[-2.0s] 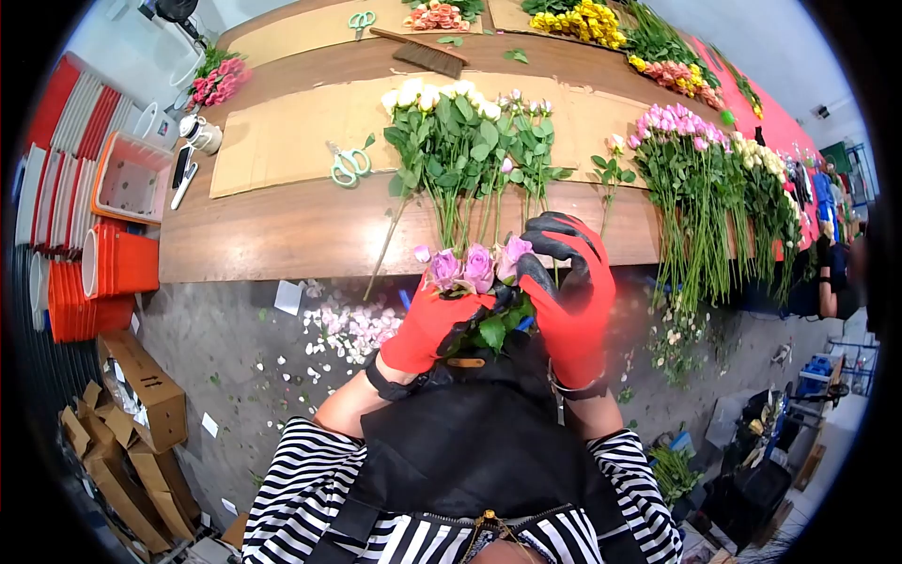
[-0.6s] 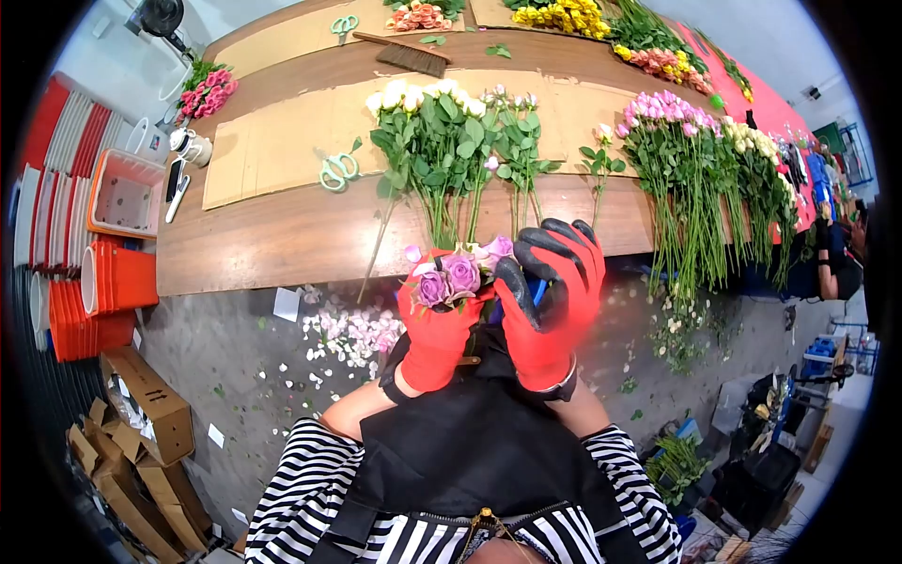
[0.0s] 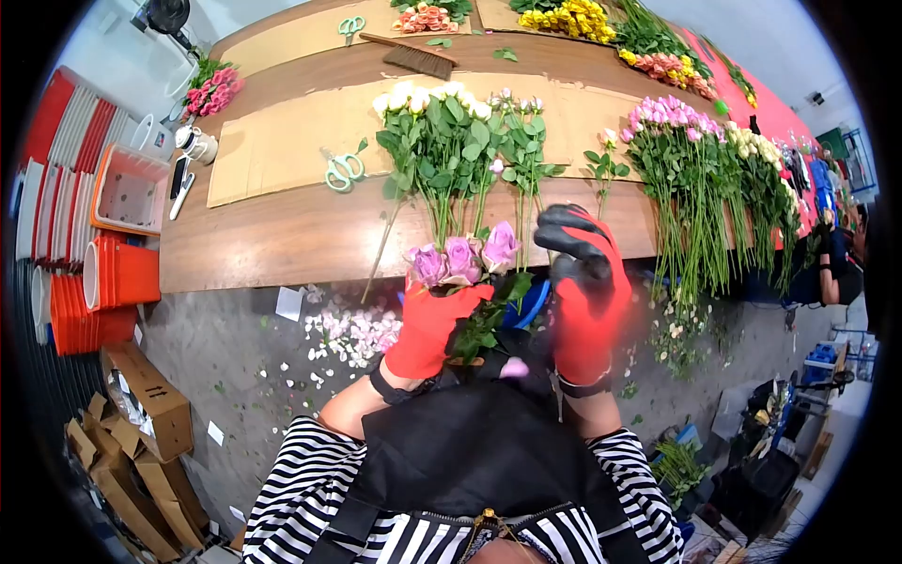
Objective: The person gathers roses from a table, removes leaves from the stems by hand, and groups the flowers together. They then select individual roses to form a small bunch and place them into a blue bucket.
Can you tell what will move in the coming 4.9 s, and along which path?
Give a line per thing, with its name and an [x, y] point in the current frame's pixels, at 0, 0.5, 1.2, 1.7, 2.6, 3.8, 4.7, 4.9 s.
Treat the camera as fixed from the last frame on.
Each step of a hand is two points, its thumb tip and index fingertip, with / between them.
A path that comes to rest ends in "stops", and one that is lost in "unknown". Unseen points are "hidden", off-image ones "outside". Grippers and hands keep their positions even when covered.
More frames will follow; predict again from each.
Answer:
first bunch of lilac roses: [465, 274] [466, 269] [466, 278] [468, 277] [481, 253] [479, 257] stops
left hand: [482, 296]/[479, 282] [482, 286]/[481, 272] [467, 285]/[478, 252] [463, 292]/[469, 263] [478, 277]/[466, 221] [480, 282]/[485, 255] [479, 276]/[484, 258] [480, 274]/[481, 259]
right hand: [543, 276]/[547, 241] [516, 268]/[530, 248] [518, 270]/[519, 223] [530, 239]/[511, 232] [488, 272]/[515, 219] [506, 274]/[525, 219] [538, 266]/[554, 228] [512, 263]/[534, 236]

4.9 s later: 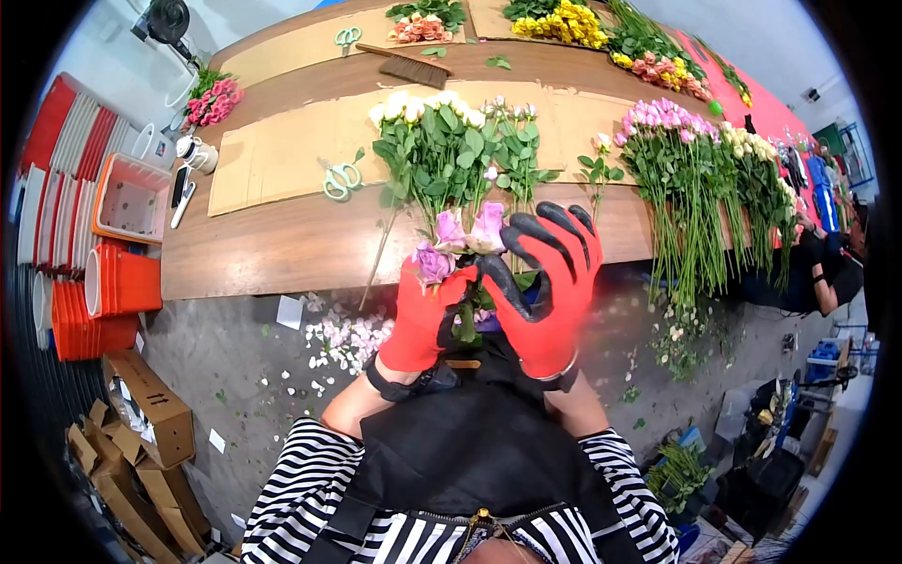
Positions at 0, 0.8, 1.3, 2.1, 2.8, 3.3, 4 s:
first bunch of lilac roses: [462, 257] [464, 259] [463, 252] [474, 256] [467, 228] [477, 241] [478, 270]
left hand: [469, 276]/[470, 262] [482, 282]/[462, 250] [456, 260]/[473, 230] [480, 281]/[492, 243] [470, 246]/[464, 219] [485, 270]/[481, 232] [486, 290]/[480, 260]
right hand: [498, 264]/[517, 237] [501, 261]/[520, 229] [485, 305]/[505, 285] [525, 244]/[526, 222] [477, 286]/[506, 236] [498, 258]/[519, 215] [518, 258]/[538, 231]

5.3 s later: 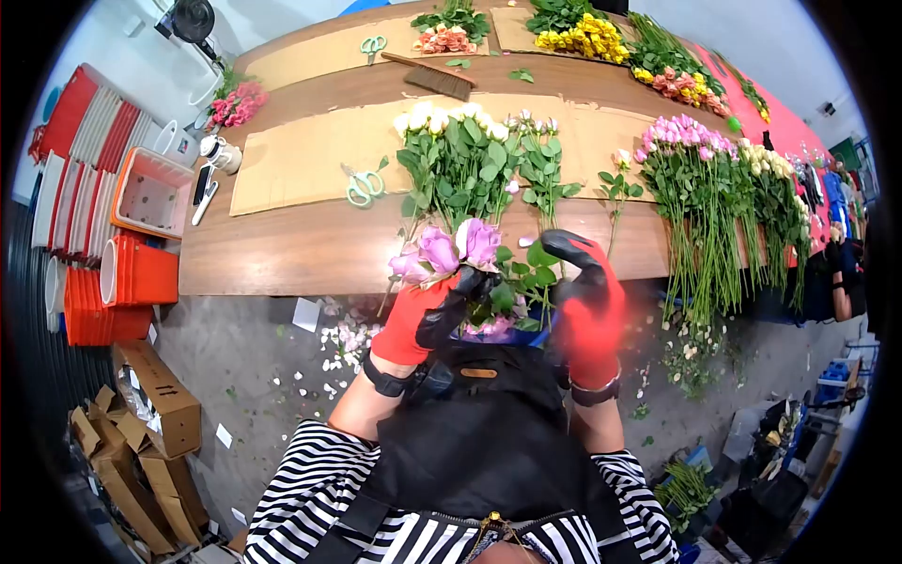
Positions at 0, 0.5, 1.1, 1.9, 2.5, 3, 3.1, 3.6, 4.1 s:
first bunch of lilac roses: [465, 271] [435, 235] [449, 226] [466, 248] [423, 244] [453, 264] [458, 272] [371, 254] [395, 232]
left hand: [471, 289]/[479, 269] [398, 195]/[426, 184] [401, 173]/[418, 153] [425, 196]/[448, 181] [324, 214]/[358, 198] [393, 243]/[404, 249] [396, 249]/[417, 245] [279, 208]/[292, 210] [342, 183]/[364, 161]
right hand: [549, 300]/[562, 242] [437, 327]/[475, 244] [519, 307]/[535, 263] [510, 294]/[512, 267] [525, 323]/[529, 280] [475, 317]/[474, 236] [472, 305]/[473, 246] [550, 341]/[551, 311] [493, 306]/[468, 291]

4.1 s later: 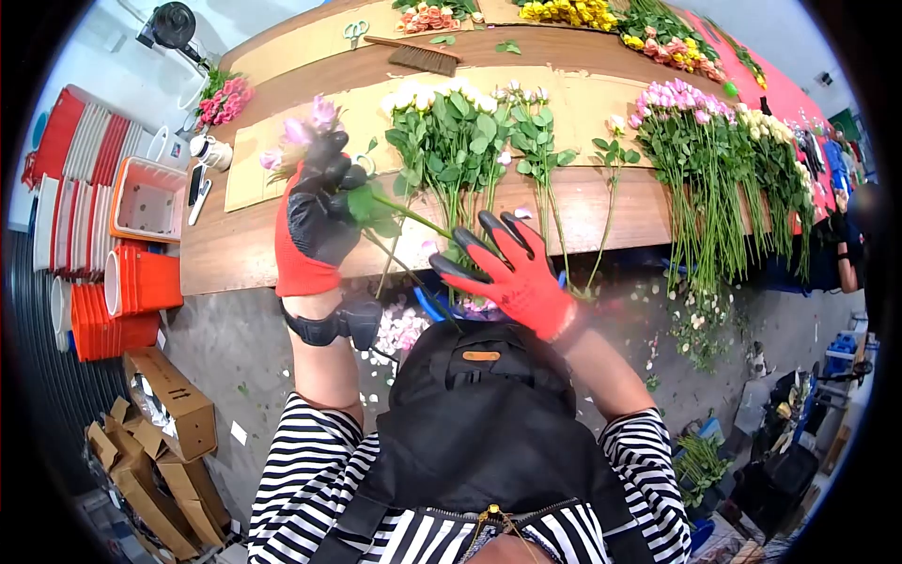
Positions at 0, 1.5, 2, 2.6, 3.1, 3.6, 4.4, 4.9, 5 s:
first bunch of lilac roses: [381, 209] [483, 173] [599, 162] [595, 154] stops
second bunch of lilac roses: [537, 147] [537, 147] [537, 147] [537, 147] [537, 147] [540, 141] [458, 219] [457, 205] [448, 215]
left hand: [316, 161]/[338, 137] [409, 137]/[421, 121] [444, 257]/[454, 244] [443, 277]/[450, 265] [451, 276]/[457, 260] [447, 276]/[454, 259] [419, 166]/[427, 139] [442, 186]/[443, 153] [426, 184]/[419, 148]
right hand: [484, 276]/[455, 261] [575, 294]/[579, 272] [582, 246]/[606, 236] [599, 255]/[614, 261] [565, 222]/[584, 204] [538, 208]/[538, 207] [540, 312]/[532, 299] [474, 274]/[458, 227] [481, 274]/[462, 247]

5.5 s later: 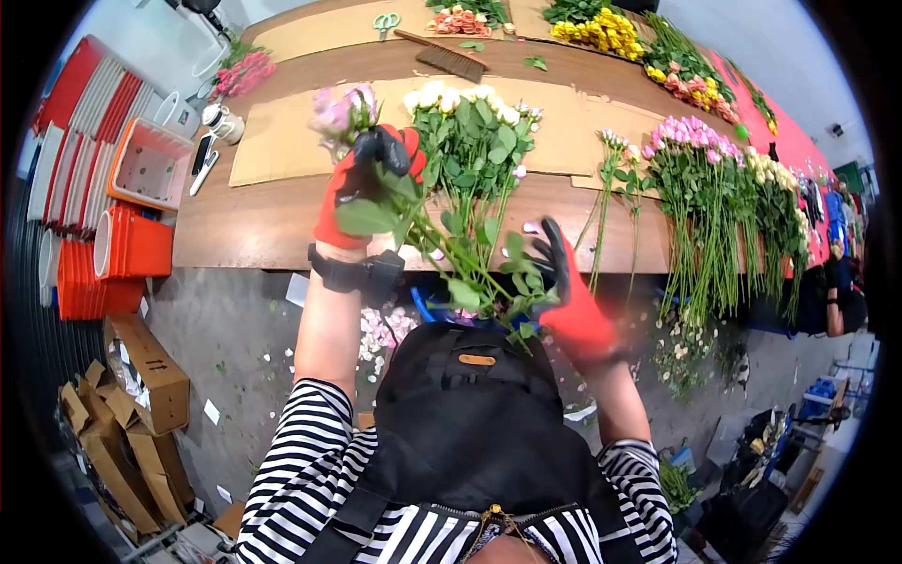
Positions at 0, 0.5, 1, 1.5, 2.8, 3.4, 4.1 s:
second bunch of lilac roses: [416, 219] [401, 234] [406, 199] [421, 202] [510, 254] [503, 255] [502, 260]
left hand: [365, 134]/[388, 162] [346, 154]/[364, 173] [357, 131]/[377, 128] [397, 159]/[413, 146] [510, 287]/[498, 237] [516, 278]/[484, 236] [510, 290]/[478, 233]
right hand: [533, 317]/[541, 229] [482, 298]/[479, 271] [478, 321]/[477, 272] [487, 319]/[511, 246] [544, 259]/[541, 219] [543, 261]/[564, 244] [542, 264]/[565, 235]

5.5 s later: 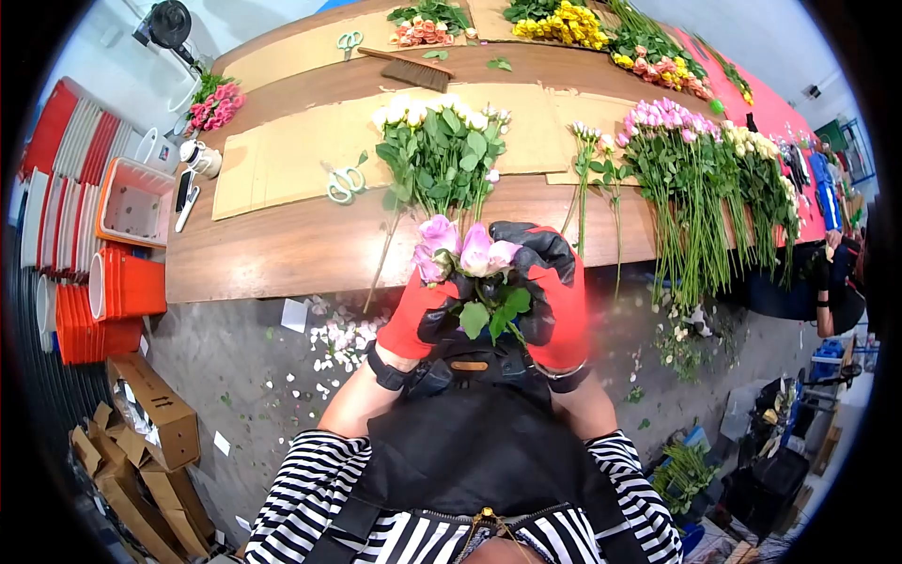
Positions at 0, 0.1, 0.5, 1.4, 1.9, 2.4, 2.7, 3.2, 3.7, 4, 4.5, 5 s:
second bunch of lilac roses: [474, 275] [476, 273] [468, 260] [480, 260] [479, 269] [482, 277] [482, 271] [474, 276] [476, 282] [477, 274] [427, 233] [405, 224]
left hand: [475, 276]/[479, 235] [474, 275]/[483, 239] [471, 274]/[475, 224] [500, 273]/[472, 240] [499, 300]/[494, 263] [502, 297]/[485, 262] [488, 290]/[487, 268] [497, 297]/[472, 256] [500, 295]/[472, 251] [491, 288]/[479, 255] [419, 233]/[416, 203] [315, 176]/[331, 151]
right hand: [517, 257]/[514, 237] [523, 255]/[512, 239] [553, 268]/[563, 223] [478, 298]/[516, 245] [508, 284]/[530, 241] [525, 273]/[541, 241] [532, 272]/[550, 247] [579, 253]/[560, 237] [524, 277]/[544, 253] [553, 264]/[554, 244] [476, 327]/[497, 245] [504, 317]/[510, 280]

